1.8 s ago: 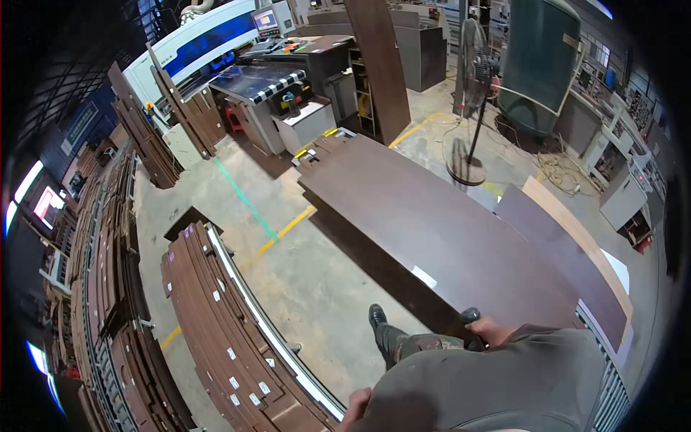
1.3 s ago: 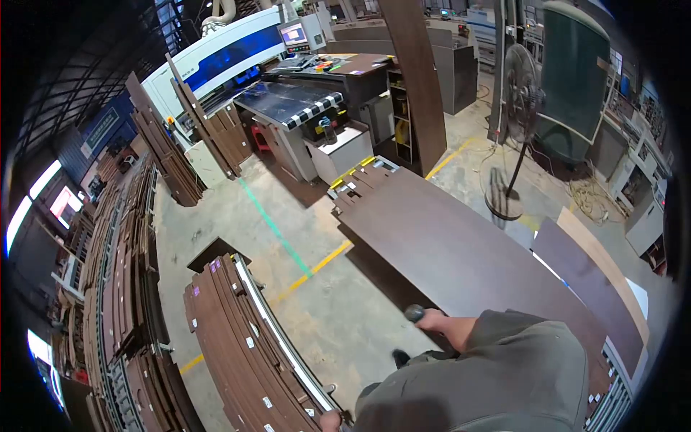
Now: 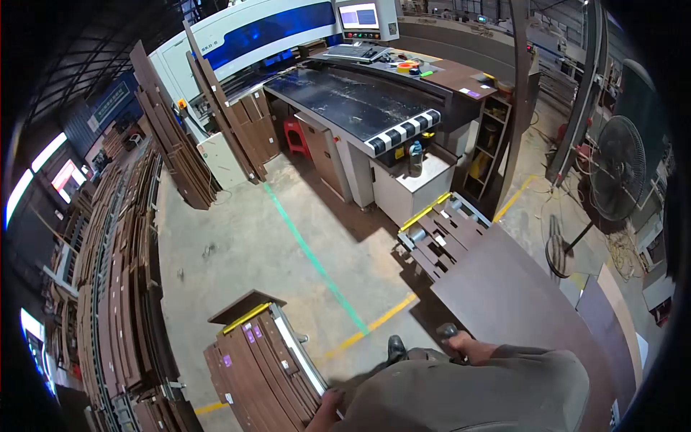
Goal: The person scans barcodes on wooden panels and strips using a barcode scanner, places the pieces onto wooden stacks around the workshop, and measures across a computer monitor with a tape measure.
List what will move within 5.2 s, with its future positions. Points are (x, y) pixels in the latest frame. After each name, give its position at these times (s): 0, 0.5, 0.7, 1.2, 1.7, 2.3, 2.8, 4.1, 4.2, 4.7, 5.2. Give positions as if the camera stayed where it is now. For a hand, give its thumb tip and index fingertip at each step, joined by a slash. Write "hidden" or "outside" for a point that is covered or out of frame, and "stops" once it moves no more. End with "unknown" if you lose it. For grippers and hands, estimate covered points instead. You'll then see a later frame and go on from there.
black barcode scanner: (449, 335) (386, 273) (396, 269) (380, 253) (337, 166) (351, 113) (346, 115) (317, 99) (317, 98) (316, 96) (306, 97)
left hand: (344, 391)/(341, 394) (326, 353)/(326, 354) (301, 322)/(302, 324) (296, 266)/(297, 270) (275, 241)/(275, 245) (278, 209)/(277, 213) (276, 177)/(277, 183) (269, 155)/(268, 159) (269, 152)/(269, 155) (280, 114)/(282, 114) (292, 89)/(293, 89)
right hand: (442, 341)/(449, 342) (374, 278)/(382, 279) (381, 270)/(391, 273) (365, 249)/(372, 254) (326, 158)/(328, 162) (341, 102)/(339, 108) (337, 103)/(337, 109) (311, 89)/(310, 94) (311, 89)/(311, 94) (312, 85)/(311, 89) (298, 89)/(305, 92)

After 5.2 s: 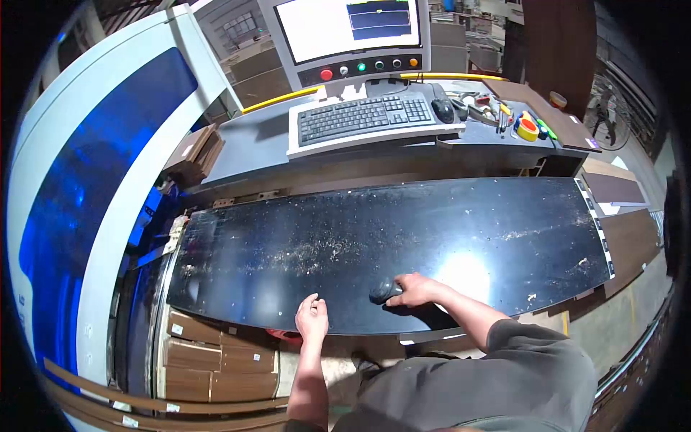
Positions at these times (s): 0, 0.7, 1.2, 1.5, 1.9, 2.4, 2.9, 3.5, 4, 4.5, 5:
black barcode scanner: (389, 293) (344, 303) stops
right hand: (389, 303)/(396, 288) (386, 273)/(392, 277) (409, 273)/(411, 276) (404, 274)/(408, 279) stops

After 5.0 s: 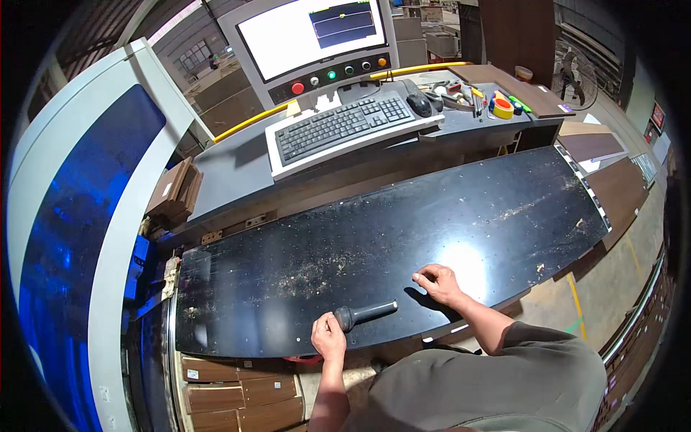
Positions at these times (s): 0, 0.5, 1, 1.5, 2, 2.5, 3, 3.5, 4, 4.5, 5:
left hand: (329, 315)/(330, 314) (329, 315)/(330, 314) (329, 316)/(329, 314) (329, 315)/(330, 314) (329, 315)/(329, 314) (329, 315)/(329, 314) (345, 306)/(343, 303) (379, 294)/(379, 294) (388, 293)/(387, 290) (366, 291)/(369, 292) (353, 289)/(358, 293)
right hand: (414, 276)/(419, 278) (414, 276)/(420, 278) (414, 276)/(419, 278) (414, 276)/(419, 278) (414, 276)/(419, 278) (414, 277)/(419, 278) (432, 243)/(430, 245) (445, 204)/(446, 205) (490, 188)/(494, 186) (526, 115)/(527, 107) (515, 113)/(509, 102)

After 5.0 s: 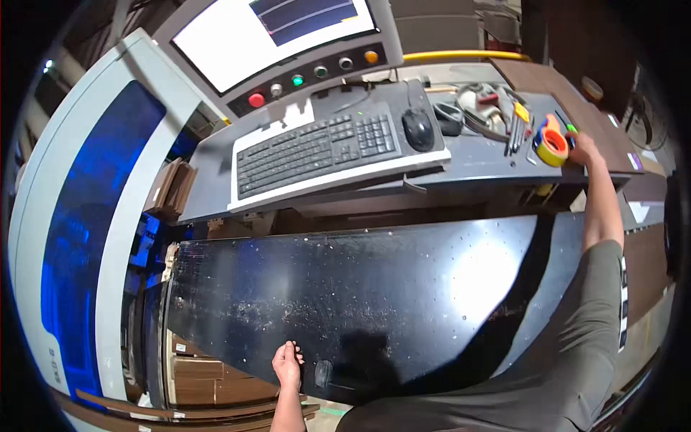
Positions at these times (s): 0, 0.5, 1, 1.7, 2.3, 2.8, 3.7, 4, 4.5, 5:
blue tape measure: (571, 146) (583, 184) (274, 341) (262, 367) (264, 366) (264, 367) (210, 284) (206, 253) (231, 320) (249, 358)
keyboard tray with monitor console: (318, 151) (318, 151) (318, 151) (318, 151) (313, 152) (300, 174) (282, 207) stops
left hand: (288, 342)/(296, 344) (282, 342)/(279, 330) (275, 356)/(258, 329) (258, 361)/(262, 353) (260, 359)/(263, 353) (260, 360)/(264, 353) (210, 299)/(199, 277) (205, 266)/(193, 244) (228, 330)/(217, 314) (261, 364)/(249, 349)
right hand: (570, 156)/(565, 135) (584, 174)/(588, 170) (256, 357)/(271, 336) (328, 207)/(346, 209) (337, 166)/(340, 168) (318, 193)/(322, 193) (205, 296)/(220, 294) (196, 263)/(218, 262) (225, 324)/(239, 325) (259, 352)/(274, 350)

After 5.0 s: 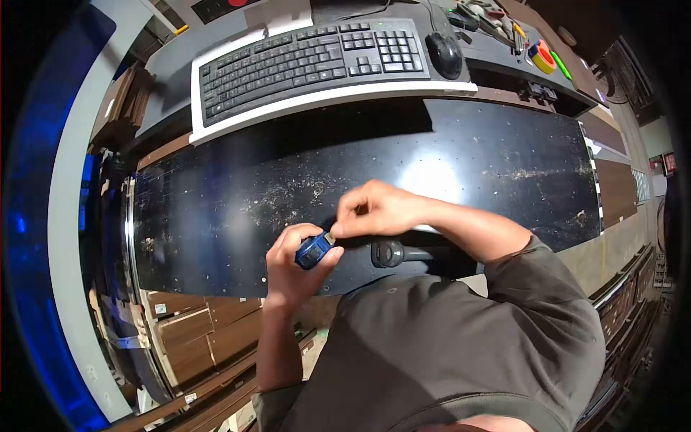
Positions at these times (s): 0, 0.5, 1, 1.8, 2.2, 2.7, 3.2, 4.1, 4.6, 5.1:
blue tape measure: (313, 252) (298, 272) (283, 263) (312, 299) (309, 289) (395, 326) (426, 345) (412, 365) (404, 372) (409, 379)
long brown wooden strip with white label: hidden (348, 110) (362, 167) (453, 229) (420, 270) (411, 301) (440, 311) (428, 324) (419, 332) (416, 326)
left hand: (339, 250)/(318, 234) (315, 265)/(301, 261) (301, 254)/(283, 249) (291, 275)/(315, 262) (297, 266)/(313, 267) (388, 309)/(402, 309) (424, 331)/(428, 330) (413, 354)/(420, 353) (406, 362)/(412, 359) (411, 370)/(413, 372)
right hand: (339, 229)/(351, 225) (328, 107)/(322, 79) (376, 179)/(376, 154) (405, 247)/(418, 241) (421, 299)/(426, 274) (480, 320)/(477, 310) (507, 323)/(503, 310) (488, 338)/(485, 328) (476, 339)/(472, 326) (467, 330)/(461, 320)

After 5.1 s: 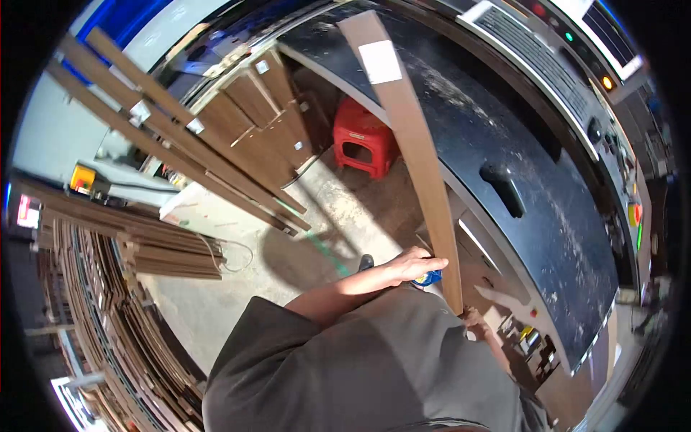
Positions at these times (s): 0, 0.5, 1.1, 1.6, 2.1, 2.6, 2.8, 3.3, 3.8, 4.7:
blue tape measure: (428, 276) (389, 283) (322, 399) (309, 414) outside outside outside outside (216, 431) (193, 419)
long brown wooden strip with white label: (447, 259) (418, 237) (222, 367) outside (190, 426) (174, 431) outside (148, 418) (148, 404) (154, 406)
left hand: (447, 261)/(435, 275) (389, 268)/(392, 266) (312, 400)/(317, 398) (299, 416)/(302, 412) outside (243, 431)/(248, 429) outside outside (199, 425)/(203, 426) (192, 420)/(197, 419)
right hand: (453, 323)/(454, 312) (423, 289)/(423, 276) (249, 377)/(239, 366) (231, 431)/(220, 425) (192, 425)/(188, 422) (174, 429)/(172, 428) (163, 425)/(160, 427) (145, 411)/(145, 415) (147, 402)/(149, 406) (147, 399)/(148, 401)

